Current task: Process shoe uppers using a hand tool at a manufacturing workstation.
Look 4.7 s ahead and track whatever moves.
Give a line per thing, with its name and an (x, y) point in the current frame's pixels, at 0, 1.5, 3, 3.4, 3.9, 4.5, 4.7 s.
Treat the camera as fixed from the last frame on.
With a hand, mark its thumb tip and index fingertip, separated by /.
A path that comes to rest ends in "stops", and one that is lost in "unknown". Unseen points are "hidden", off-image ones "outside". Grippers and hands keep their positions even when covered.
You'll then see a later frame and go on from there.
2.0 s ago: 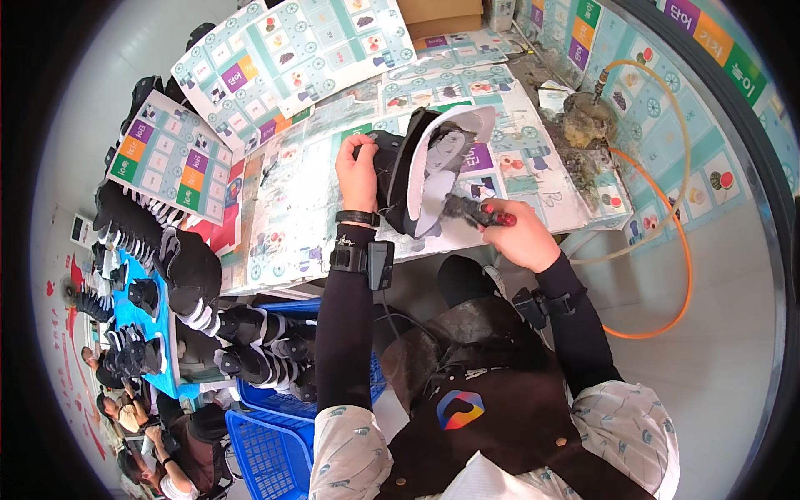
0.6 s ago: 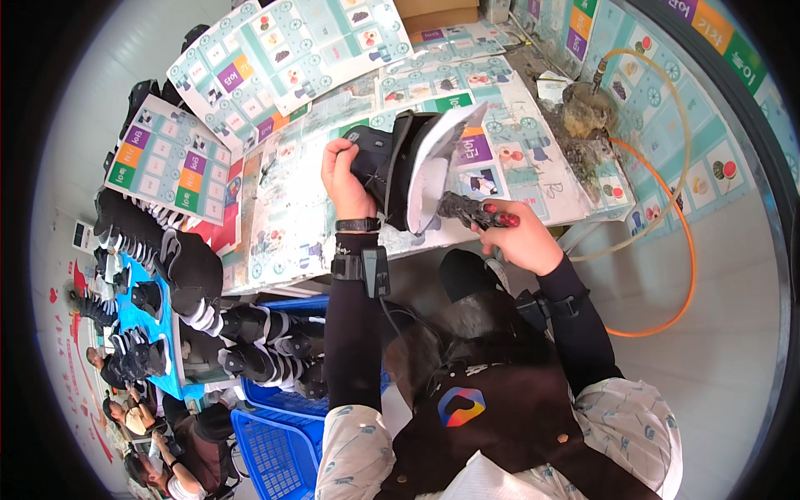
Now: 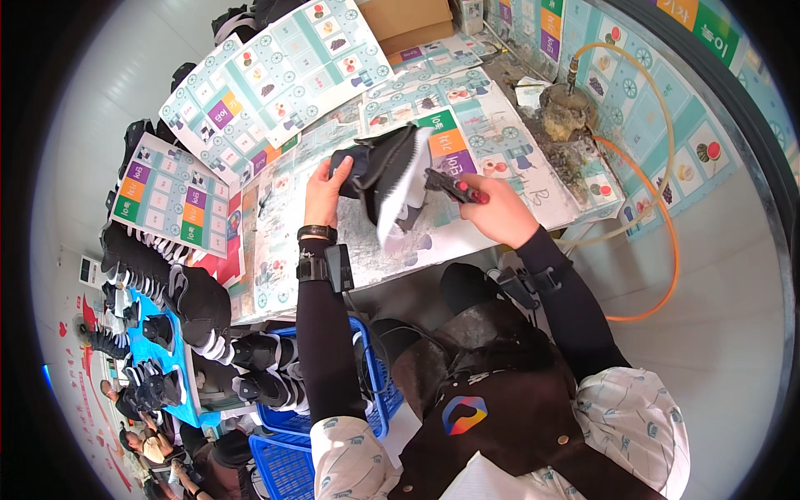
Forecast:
black shoe upper with white lining: (388, 175) (385, 201) (384, 211) (373, 222) stops
glue spray gun with red knob: (455, 189) (447, 191) (448, 217) (437, 230) (440, 229) (439, 209) (437, 216)
left hand: (346, 155)/(348, 154) (344, 183)/(335, 178) (343, 198)/(333, 191) (336, 211)/(328, 204) stops
right hand: (469, 200)/(460, 188) (460, 204)/(458, 194) (461, 227)/(455, 215) (447, 245)/(440, 233) (452, 246)/(449, 243) (448, 230)/(449, 221) (449, 239)/(454, 229)

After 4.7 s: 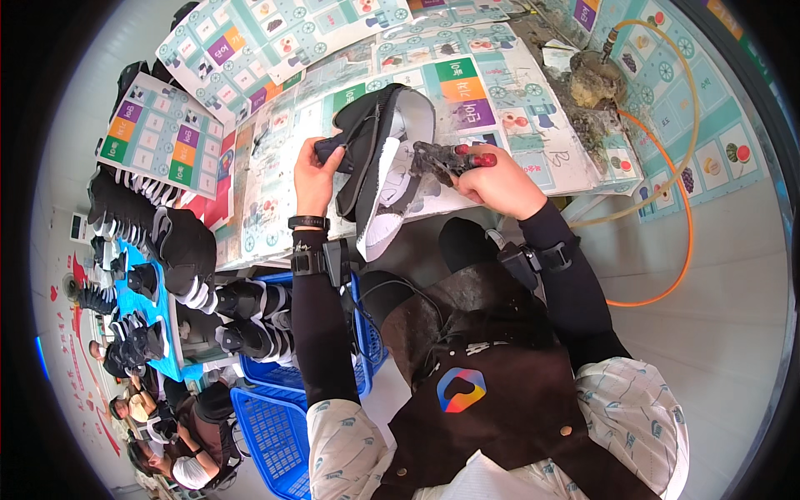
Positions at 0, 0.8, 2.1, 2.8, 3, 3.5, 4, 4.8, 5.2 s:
glue spray gun with red knob: (452, 160) (453, 168) (463, 158) (457, 185) (471, 161) (458, 195) (460, 162) (446, 175) (443, 183)
right hand: (464, 186)/(469, 176) (464, 187)/(468, 180) (465, 183)/(460, 173) (466, 201)/(463, 194) (477, 181)/(472, 162) (467, 216)/(465, 213) (462, 186)/(460, 176) (461, 199)/(464, 198) (460, 195)/(454, 181)

